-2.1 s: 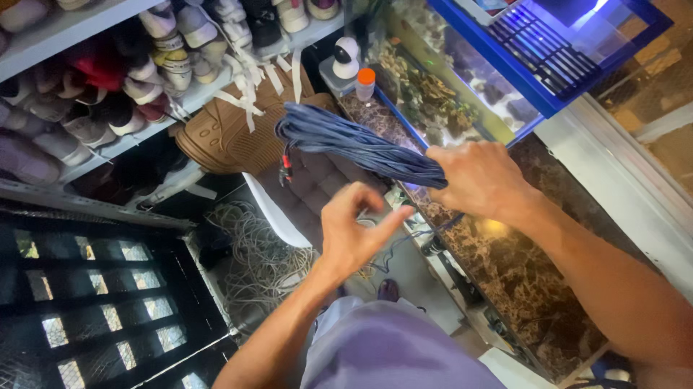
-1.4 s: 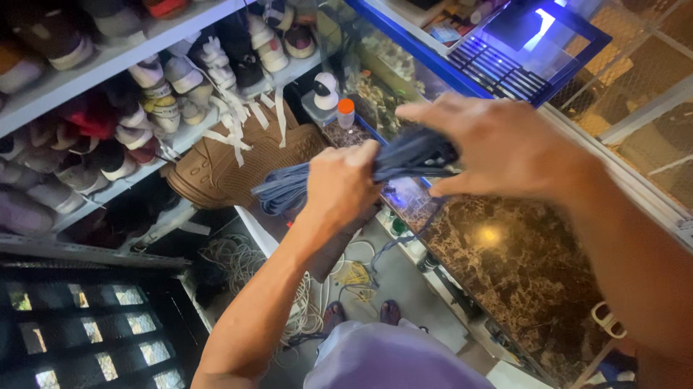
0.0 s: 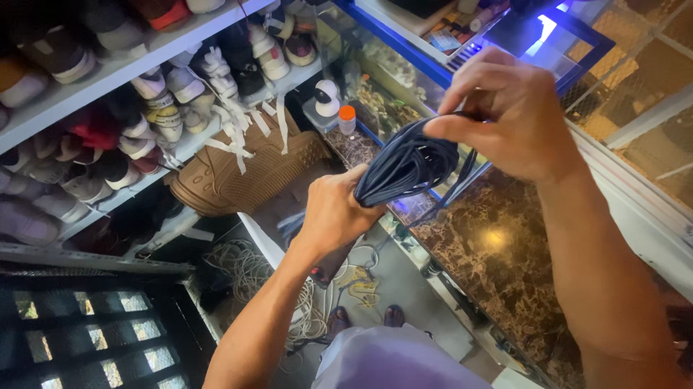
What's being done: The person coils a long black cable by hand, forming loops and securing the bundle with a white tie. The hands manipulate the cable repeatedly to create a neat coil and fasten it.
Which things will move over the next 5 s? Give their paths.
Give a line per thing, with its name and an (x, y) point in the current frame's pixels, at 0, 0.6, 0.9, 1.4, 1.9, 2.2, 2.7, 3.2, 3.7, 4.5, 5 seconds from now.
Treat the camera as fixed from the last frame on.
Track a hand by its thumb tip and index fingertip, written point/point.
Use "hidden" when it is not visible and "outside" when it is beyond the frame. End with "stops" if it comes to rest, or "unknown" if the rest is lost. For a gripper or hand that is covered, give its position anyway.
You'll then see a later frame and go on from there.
long black coiled cable: (368, 189) (370, 187) (361, 172) (362, 161) (342, 139) (329, 136) (308, 117) (308, 114) (346, 124) (348, 160) (348, 165)
left hand: (385, 204)/(381, 178) (399, 195)/(388, 185) (395, 176)/(385, 173) (390, 152)/(381, 164) (368, 125)/(365, 135) (352, 115)/(348, 115) (327, 89)/(327, 94) (323, 76)/(320, 81) (377, 103)/(376, 106) (378, 159)/(374, 151) (376, 161)/(370, 154)
right hand: (427, 122)/(447, 115) (449, 123)/(446, 108) (434, 152)/(435, 124) (396, 177)/(402, 139) (376, 199)/(373, 174) (370, 205)/(363, 184) (377, 225)/(378, 208) (384, 230)/(401, 164) (353, 199)/(379, 153) (362, 240)/(366, 209) (360, 241)/(366, 208)

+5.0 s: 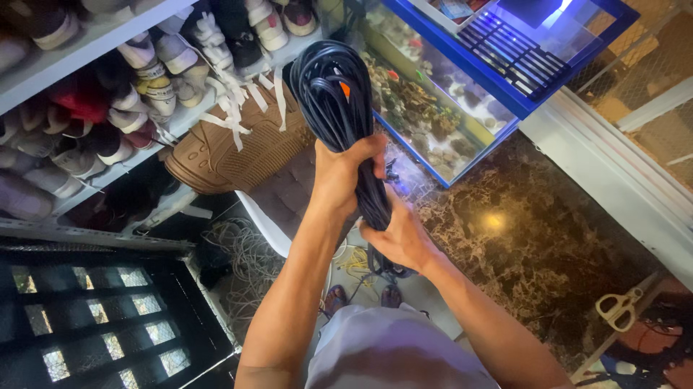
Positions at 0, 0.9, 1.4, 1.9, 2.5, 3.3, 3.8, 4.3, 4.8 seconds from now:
long black coiled cable: (352, 146) (342, 157) (349, 161) (352, 184) (345, 191) (348, 169) (363, 161) (374, 163) (383, 169)
left hand: (382, 142)/(375, 134) (359, 144)/(357, 146) (345, 166)/(346, 142) (394, 227)/(386, 159) (356, 194)/(363, 157) (348, 185)/(342, 160) (369, 179)/(361, 165) (390, 182)/(383, 175) (408, 178)/(400, 188)
right hand: (362, 225)/(370, 191) (370, 217)/(377, 192) (389, 201)/(393, 168) (404, 194)/(394, 184) (392, 178)/(386, 146) (441, 163)/(453, 131) (447, 133)/(464, 141) (436, 142)/(456, 123) (415, 152)/(432, 120)

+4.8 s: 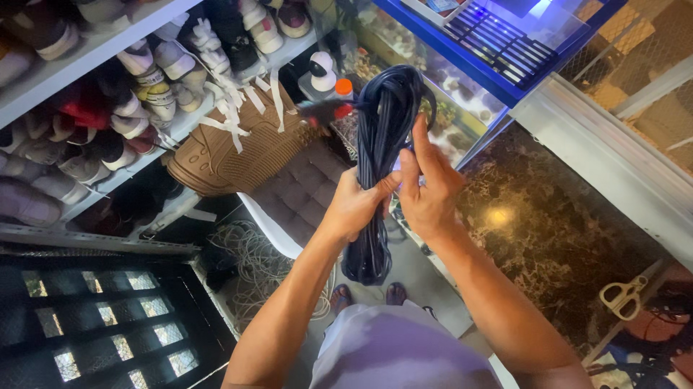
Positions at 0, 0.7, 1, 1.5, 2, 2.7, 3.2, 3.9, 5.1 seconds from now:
long black coiled cable: (376, 168) (355, 152) (345, 148) (335, 134) (311, 123) (273, 126) (278, 126) (295, 136) (321, 177)
left hand: (401, 175)/(394, 186) (374, 146)/(380, 151) (376, 146)/(372, 158) (365, 136)/(366, 142) (349, 118)/(347, 125) (271, 95)/(276, 107) (284, 100)/(288, 110) (314, 117)/(311, 126) (298, 153)/(317, 154)
right hand: (406, 149)/(421, 117) (379, 176)/(377, 153) (372, 185)/(367, 164) (375, 193)/(373, 161) (392, 201)/(392, 170) (426, 208)/(420, 191) (398, 233)/(430, 158) (365, 202)/(375, 165) (371, 208)/(375, 183)

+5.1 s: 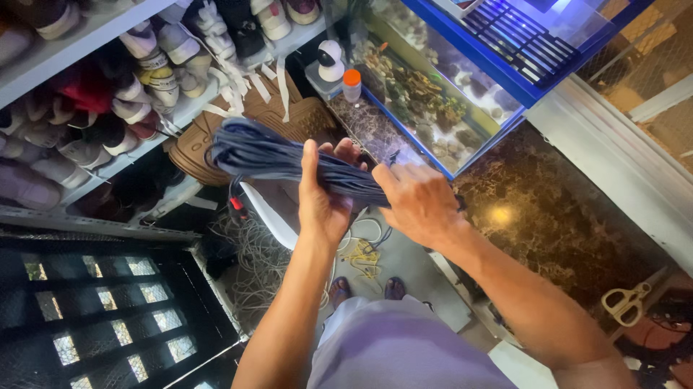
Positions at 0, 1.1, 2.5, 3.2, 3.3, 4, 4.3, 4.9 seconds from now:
long black coiled cable: (330, 171) (354, 215) (347, 182) (346, 182) (347, 181) (345, 169) (344, 170) (337, 156)
left hand: (309, 146)/(327, 147) (353, 231)/(352, 155) (361, 195)/(343, 183) (362, 196)/(356, 179) (367, 198)/(358, 191) (374, 171)/(368, 171) (374, 167)/(369, 168) (364, 151)/(359, 155)
right hand: (380, 204)/(385, 180) (379, 205)/(374, 199) (424, 144)/(422, 117) (422, 132)/(417, 117) (421, 132)/(415, 114) (373, 173)/(373, 141) (370, 173)/(368, 143) (367, 174)/(362, 158)

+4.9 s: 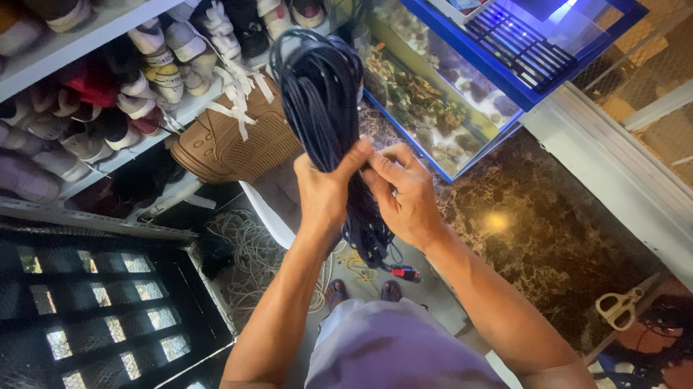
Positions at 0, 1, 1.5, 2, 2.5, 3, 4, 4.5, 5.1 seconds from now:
long black coiled cable: (338, 151) (257, 107) (309, 103) (365, 100) (363, 98) (356, 127) (346, 147) (359, 189) (354, 190)
left hand: (365, 147)/(360, 151) (253, 75)/(259, 75) (346, 82)/(340, 85) (405, 91)/(399, 97) (399, 91)/(391, 95) (376, 141)/(378, 94) (376, 135)/(368, 110) (320, 147)/(298, 83) (314, 126)/(303, 111)
right hand: (367, 170)/(363, 153) (407, 210)/(402, 195) (412, 210)/(408, 131) (353, 178)/(365, 150) (354, 182)/(363, 158) (363, 209)/(371, 200) (359, 227)/(367, 214) (383, 230)/(390, 205) (385, 233)/(390, 202)

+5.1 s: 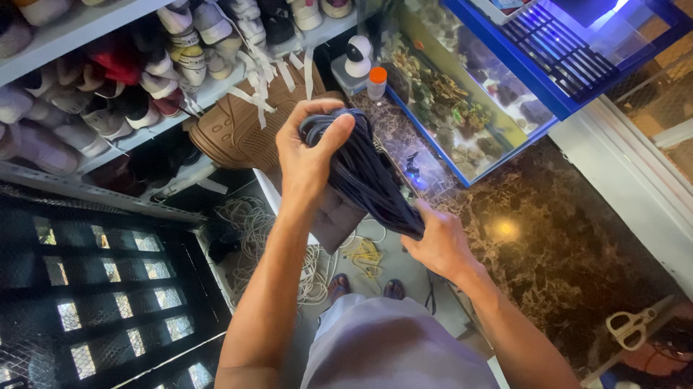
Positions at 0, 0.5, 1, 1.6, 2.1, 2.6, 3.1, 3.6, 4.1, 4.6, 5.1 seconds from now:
long black coiled cable: (379, 189) (380, 198) (374, 194) (366, 206) (366, 200) (370, 190) (372, 185) (374, 190) (356, 203) (362, 196) (365, 189)
left hand: (349, 121)/(338, 106) (354, 135)/(321, 116) (346, 133)/(325, 121) (321, 174)/(344, 119) (342, 195)/(339, 110) (347, 135)/(326, 121) (348, 133)/(329, 103) (371, 148)/(296, 86) (406, 238)/(439, 168) (391, 204)/(413, 145) (375, 200)/(387, 144)
right hand: (404, 235)/(413, 204) (422, 229)/(426, 211) (404, 224)/(415, 210) (385, 256)/(380, 233) (385, 251)/(388, 237) (391, 232)/(398, 210) (398, 229)/(400, 205) (407, 228)/(411, 200) (403, 229)/(416, 210) (413, 211)/(418, 203) (406, 208)/(408, 156)

